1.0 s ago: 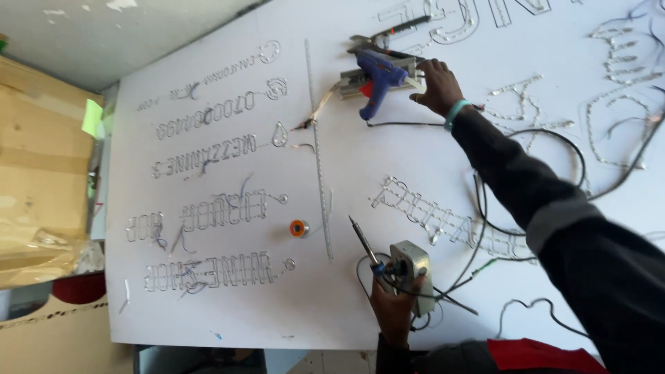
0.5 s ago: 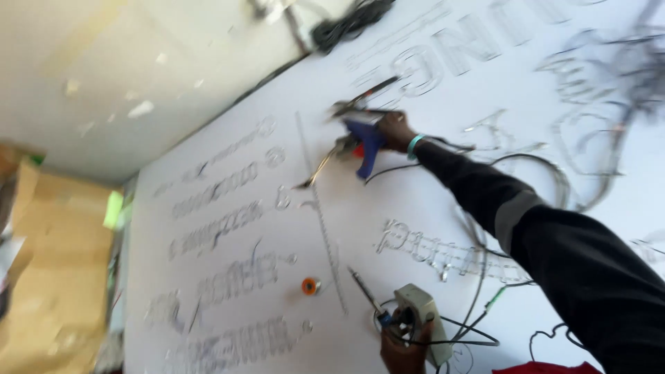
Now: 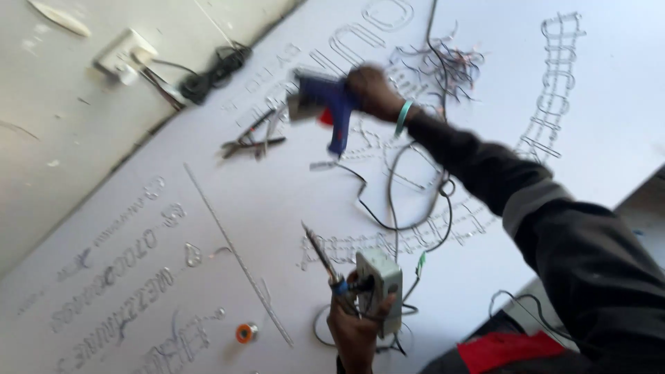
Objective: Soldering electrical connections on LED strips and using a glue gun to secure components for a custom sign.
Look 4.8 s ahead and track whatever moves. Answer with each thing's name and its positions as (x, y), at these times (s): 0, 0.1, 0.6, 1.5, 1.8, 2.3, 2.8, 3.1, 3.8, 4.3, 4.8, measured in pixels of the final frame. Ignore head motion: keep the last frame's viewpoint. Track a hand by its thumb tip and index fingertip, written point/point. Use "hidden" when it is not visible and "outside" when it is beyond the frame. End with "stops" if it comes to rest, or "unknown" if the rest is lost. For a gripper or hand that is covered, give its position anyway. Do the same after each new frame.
blue glue gun on metal stand: (328, 100) (371, 36) outside (520, 5) stops
soldering iron with blue collar: (335, 278) (355, 262) (429, 174) (386, 174) (385, 163) (394, 167) (404, 180) (396, 188) (398, 179) (400, 186) (401, 158)
grey power socket box: (379, 289) (401, 271) (474, 180) (438, 170) (423, 162) (423, 172) (436, 181) (428, 188) (425, 177) (426, 182) (423, 161)
looped black power cable: (416, 189) (416, 189) (416, 189) (413, 177) (456, 120) (511, 91) (526, 61) stops
bunch of thin wire offcuts: (447, 69) (447, 69) (447, 69) (447, 69) (447, 69) (447, 69) (408, 61) (375, 85) (343, 109) stops
left hand: (393, 297)/(355, 276) (415, 277)/(374, 257) (489, 179)/(444, 174) (453, 170)/(414, 179) (437, 152)/(401, 167) (433, 163)/(413, 181) (444, 171)/(424, 188) (436, 179)/(419, 194) (433, 168)/(416, 186) (438, 174)/(418, 192) (436, 152)/(411, 166)
right hand: (346, 99)/(348, 90) (390, 37)/(397, 29) outside (439, 140)/(438, 133) (482, 89)/(477, 80) (551, 81)/(544, 58) (398, 56)/(403, 40) (335, 105)/(330, 86) (396, 91)/(409, 67) (369, 95)/(365, 69) (378, 69)/(386, 43)

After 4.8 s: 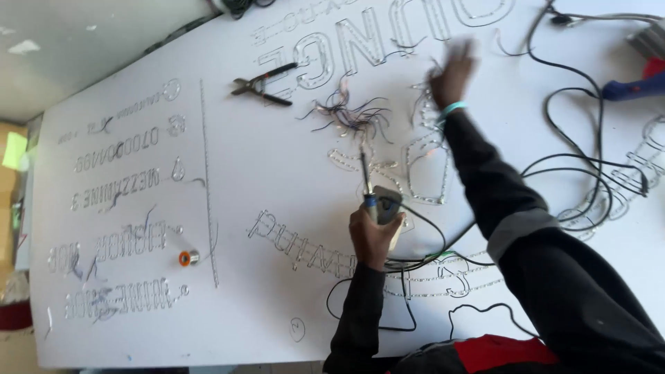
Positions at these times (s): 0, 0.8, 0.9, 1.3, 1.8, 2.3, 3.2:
soldering iron with blue collar: (370, 197) (372, 199) (364, 195) (359, 200) (364, 205) (360, 196) (354, 203)
short blue wire piece: hidden (441, 107) (425, 96) (432, 107) (458, 104) (490, 56) (490, 56)
left hand: (405, 213)/(376, 210) (405, 215)/(379, 216) (396, 212)/(372, 207) (392, 214)/(370, 211) (396, 217)/(373, 219) (394, 209)/(370, 213) (388, 214)/(364, 214)
right hand: (430, 69)/(455, 41) (448, 107)/(449, 101) (453, 105)/(452, 93) (447, 106)/(435, 105) (456, 100)/(456, 99) (423, 72)/(451, 58) (375, 115)/(372, 92)

